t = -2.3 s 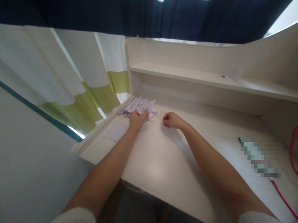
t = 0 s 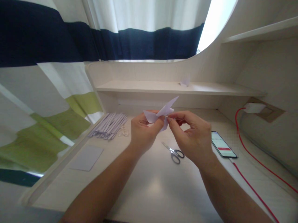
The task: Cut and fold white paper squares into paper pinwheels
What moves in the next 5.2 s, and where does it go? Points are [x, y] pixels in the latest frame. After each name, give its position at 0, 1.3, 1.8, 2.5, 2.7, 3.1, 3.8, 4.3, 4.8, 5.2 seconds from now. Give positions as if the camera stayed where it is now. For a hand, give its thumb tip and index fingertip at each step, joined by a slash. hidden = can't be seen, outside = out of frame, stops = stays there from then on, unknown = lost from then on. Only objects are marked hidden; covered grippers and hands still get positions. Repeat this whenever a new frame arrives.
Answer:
white paper pinwheel: [162, 113] [155, 115] [158, 129] [157, 136] [158, 137] [161, 139] [161, 139] [163, 137] stops
small metal pin: [167, 116] hidden hidden [163, 144] [164, 146] hidden hidden hidden hidden hidden
left hand: [166, 116]/[165, 115] [156, 115]/[156, 113] [159, 129]/[158, 128] [159, 137]/[159, 137] [159, 138]/[159, 136] [161, 140]/[161, 139] [161, 138]/[159, 141] [162, 141]/[159, 138] stops
right hand: [171, 120]/[169, 119] [158, 160]/[156, 163] [173, 143]/[174, 141] [163, 145]/[164, 143] [165, 146]/[166, 144] [164, 146]/[165, 144] [165, 148]/[167, 148] [165, 149]/[167, 149] [169, 144]/[172, 144] [169, 141]/[172, 144]

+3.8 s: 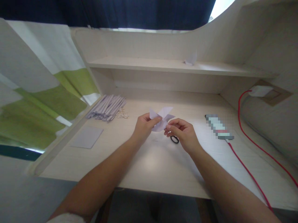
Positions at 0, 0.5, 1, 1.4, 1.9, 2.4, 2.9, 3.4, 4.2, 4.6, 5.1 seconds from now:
white paper pinwheel: [162, 118] [164, 116] [164, 115] [165, 116] [164, 121] [166, 128] [162, 122] [166, 111] [163, 115] [163, 115] [167, 94]
black-handled scissors: [173, 138] [173, 138] [173, 138] [173, 138] [173, 138] [174, 137] [173, 134] [187, 134] [186, 116] [182, 116] [193, 97]
left hand: [162, 117]/[160, 121] [163, 120]/[160, 117] [161, 120]/[160, 115] [162, 121]/[161, 116] [167, 124]/[163, 124] [168, 130]/[165, 127] [161, 124]/[161, 122] [167, 115]/[166, 111] [161, 117]/[163, 117] [162, 116]/[160, 118] [161, 92]/[156, 78]
right hand: [166, 126]/[168, 127] [166, 127]/[168, 128] [171, 123]/[174, 123] [171, 121]/[173, 123] [170, 126]/[175, 128] [180, 142]/[181, 140] [174, 138]/[179, 136] [184, 143]/[186, 143] [171, 122]/[174, 125] [170, 124]/[172, 126] [176, 106]/[177, 107]

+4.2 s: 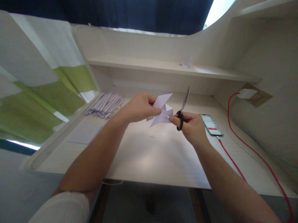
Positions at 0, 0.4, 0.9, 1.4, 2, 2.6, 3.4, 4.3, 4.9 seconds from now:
white paper pinwheel: [161, 111] [161, 111] [165, 92] [166, 100] [162, 88] [160, 80] [168, 85] [170, 88] [178, 80]
black-handled scissors: [182, 112] [178, 112] [188, 95] [186, 93] [204, 83] [205, 87] [199, 91] [172, 137] [174, 136]
left hand: [160, 113]/[161, 113] [160, 112]/[158, 114] [161, 90]/[155, 78] [164, 101]/[163, 97] [164, 94]/[159, 90] [164, 90]/[157, 79] [172, 93]/[163, 81] [172, 96]/[166, 86] [179, 89]/[171, 78]
right hand: [169, 118]/[171, 121] [168, 120]/[169, 122] [173, 103]/[174, 105] [175, 104]/[176, 105] [183, 95]/[186, 96] [178, 102]/[182, 98] [173, 106]/[175, 103] [170, 144]/[177, 146] [184, 104]/[187, 93]

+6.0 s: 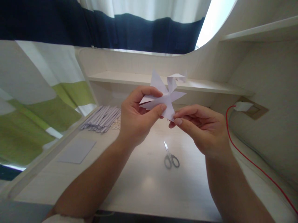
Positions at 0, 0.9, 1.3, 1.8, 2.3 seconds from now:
left hand: [169, 106]/[161, 97] [168, 105]/[158, 97] [168, 105]/[158, 98] [175, 111]/[162, 91] [164, 104]/[155, 92]
right hand: [175, 121]/[175, 117] [176, 117]/[178, 115] [177, 117]/[179, 114] [174, 119]/[178, 116] [166, 157]/[174, 160]

